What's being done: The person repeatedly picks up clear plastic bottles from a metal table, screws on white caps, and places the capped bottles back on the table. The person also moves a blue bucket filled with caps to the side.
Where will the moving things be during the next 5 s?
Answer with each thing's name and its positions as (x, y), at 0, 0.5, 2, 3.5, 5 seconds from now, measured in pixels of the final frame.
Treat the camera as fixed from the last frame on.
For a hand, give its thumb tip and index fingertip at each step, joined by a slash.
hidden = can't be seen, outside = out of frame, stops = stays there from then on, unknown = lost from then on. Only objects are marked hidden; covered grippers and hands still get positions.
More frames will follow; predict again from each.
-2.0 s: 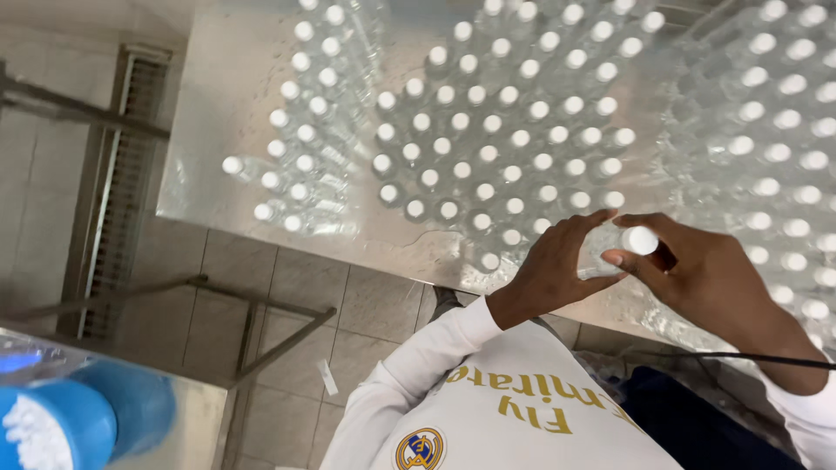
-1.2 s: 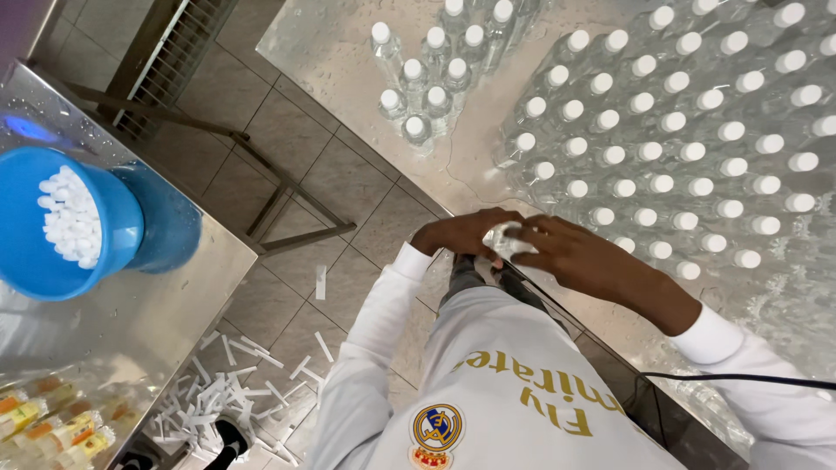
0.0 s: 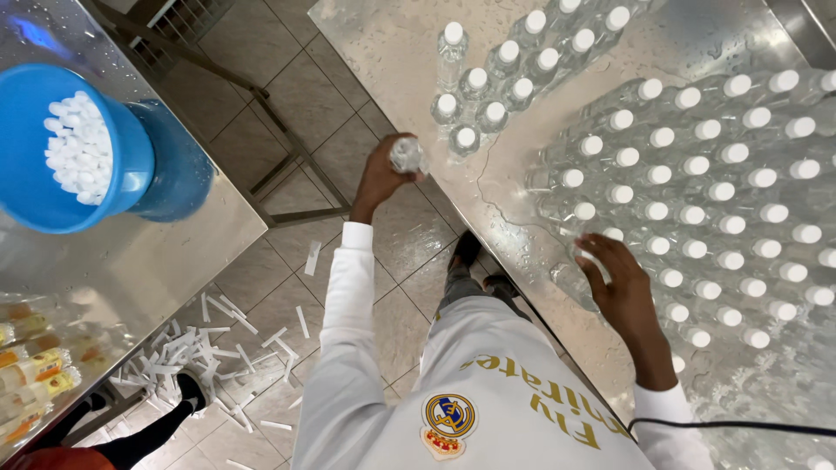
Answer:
clear plastic bottle: (406, 155) (417, 69) (410, 68) stops
clear plastic bottle: (571, 277) (577, 265) (553, 320) (714, 340) (716, 395)
left hand: (423, 179)/(415, 137) (433, 85)/(407, 46) (314, 172)/(294, 152) (737, 356)/(715, 335) (673, 415)/(705, 395)
right hand: (579, 258)/(574, 243) (569, 266)/(579, 240) (546, 320)/(536, 303) (801, 414)/(796, 392) (768, 428)/(793, 409)

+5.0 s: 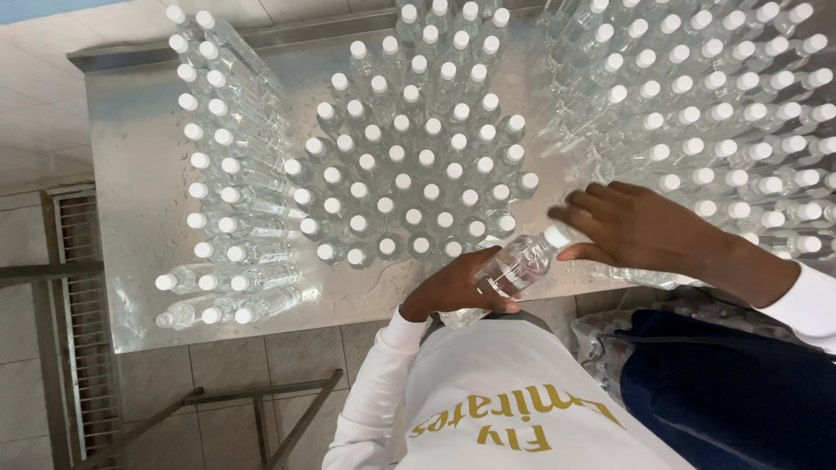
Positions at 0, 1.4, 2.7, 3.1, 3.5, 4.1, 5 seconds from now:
clear plastic bottle: (512, 269) (572, 291) hidden hidden hidden hidden hidden
clear plastic bottle: (496, 31) hidden (496, 33) (571, 52) (536, 199) (467, 214) (502, 241)
left hand: (510, 313)/(520, 270) (589, 284)/(607, 273) (528, 247)/(513, 215) (513, 245)/(498, 211) (555, 226)/(546, 186) (482, 207)/(477, 194) (502, 279)/(510, 221)
right hand: (558, 247)/(560, 215) (626, 302)/(648, 327) (489, 17)/(503, 8) (563, 36)/(577, 17) (546, 135)/(537, 128) (564, 171)/(554, 162) (544, 201)/(572, 219)

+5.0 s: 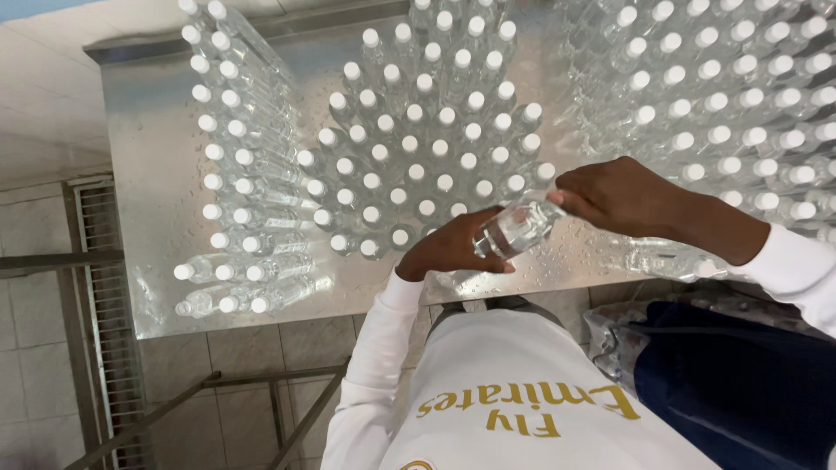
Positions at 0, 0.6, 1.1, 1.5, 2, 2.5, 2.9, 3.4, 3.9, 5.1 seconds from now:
clear plastic bottle: (513, 231) (523, 243) (543, 309) (578, 262) (624, 180) (632, 125) (634, 120) hidden hidden hidden
clear plastic bottle: (525, 123) (525, 123) (525, 123) (525, 123) (525, 123) (525, 123) (528, 115) (613, 134) (466, 231) (509, 257)
left hand: (513, 271)/(522, 211) (513, 284)/(528, 231) (527, 329)/(549, 329) (584, 260)/(618, 250) (607, 243)/(603, 183) (554, 256)/(551, 241) (559, 246)/(554, 231) (604, 214)/(562, 124) (485, 225)/(486, 216) (504, 298)/(512, 250)
right hand: (558, 190)/(587, 209) (577, 220)/(588, 243) (603, 304)/(610, 292) (620, 269)/(646, 293) (641, 173)/(649, 161) (614, 145)/(641, 130) (526, 118)/(529, 105) (613, 152)/(602, 123) (562, 177)/(546, 147) (546, 228)/(585, 244)

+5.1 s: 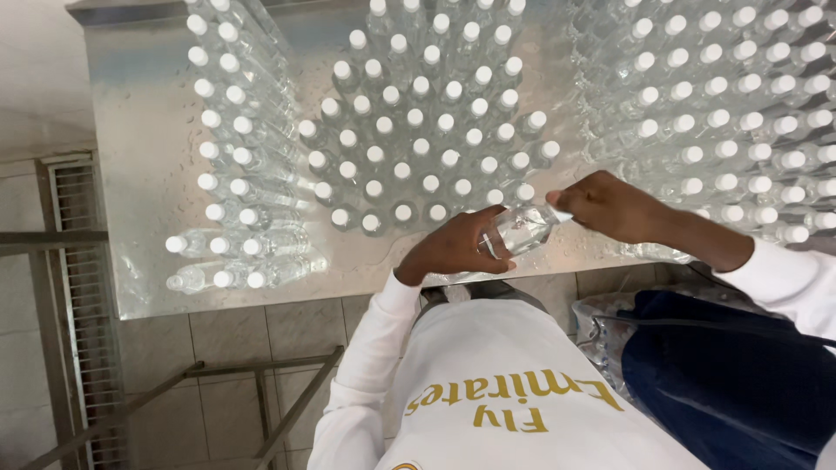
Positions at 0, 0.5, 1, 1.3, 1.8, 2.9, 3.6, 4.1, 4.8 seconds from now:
clear plastic bottle: (515, 232) (523, 247) (547, 262) (566, 231) (644, 192) (600, 156) (592, 119) hidden hidden
left hand: (510, 273)/(517, 227) (521, 271)/(542, 234) (538, 282)/(551, 279) (575, 234)/(585, 209) (603, 232)/(625, 170) (526, 237)/(528, 215) (506, 222)/(507, 203) (488, 229)/(486, 214) (561, 204)/(545, 149)
right hand: (552, 204)/(590, 220) (582, 236)/(578, 211) (620, 244)/(613, 236) (618, 221)/(625, 240) (649, 185)/(659, 173) (606, 175)/(608, 169) (588, 136)/(583, 126) unknown

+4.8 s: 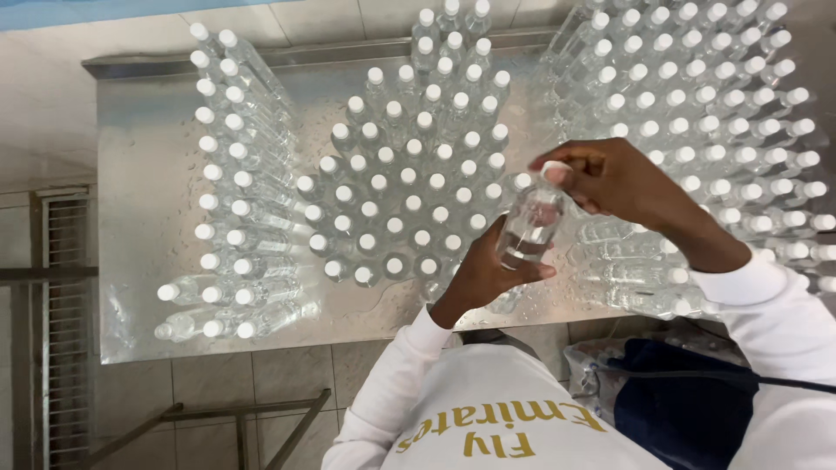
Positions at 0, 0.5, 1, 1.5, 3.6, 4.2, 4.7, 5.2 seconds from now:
clear plastic bottle: (528, 231) (453, 245) (456, 251) (463, 243) (568, 307) (608, 255) (609, 245) hidden
left hand: (550, 269)/(533, 213) (469, 243)/(464, 237) (473, 248)/(464, 243) (484, 263)/(474, 242) (554, 320)/(581, 293) (556, 309)/(560, 269) (549, 306)/(552, 277) (528, 296)/(524, 267)
right hand: (549, 170)/(539, 173) (557, 198)/(550, 236) (536, 225)/(521, 234) (522, 232)/(511, 211) (611, 316)/(610, 335) (622, 263)/(637, 258) (621, 255)/(647, 240) (501, 85)/(514, 67)

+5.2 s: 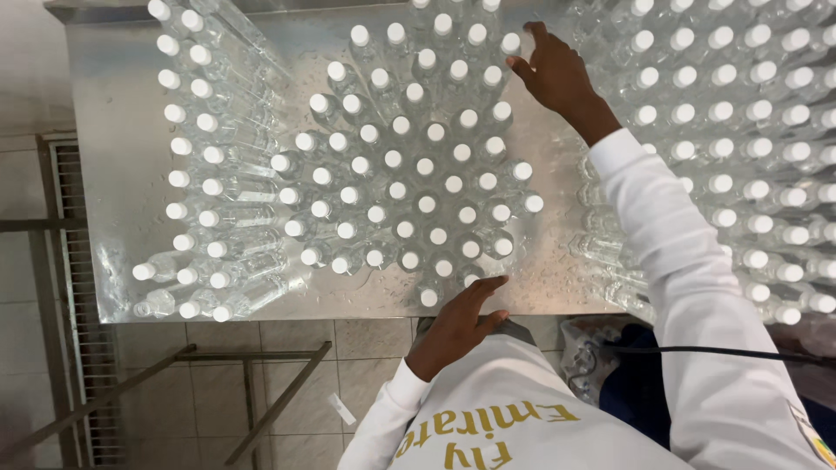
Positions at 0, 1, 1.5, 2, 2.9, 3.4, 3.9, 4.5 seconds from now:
clear plastic bottle: (504, 56) (493, 212) (461, 229) (464, 228) (488, 261) (491, 307) (483, 356) (566, 340)
left hand: (505, 314)/(507, 280) (484, 263)/(486, 237) (455, 253)/(458, 243) (454, 256)/(460, 243) (466, 318)/(469, 263) (455, 362)/(477, 310) (454, 396)/(478, 391) (583, 347)/(599, 344)
right hand: (509, 61)/(528, 38) (526, 164)/(505, 146) (522, 202)/(515, 199) (506, 214)/(501, 212) (520, 263)/(548, 272) (532, 347)/(545, 329) (548, 395)/(565, 369) (612, 362)/(609, 372)

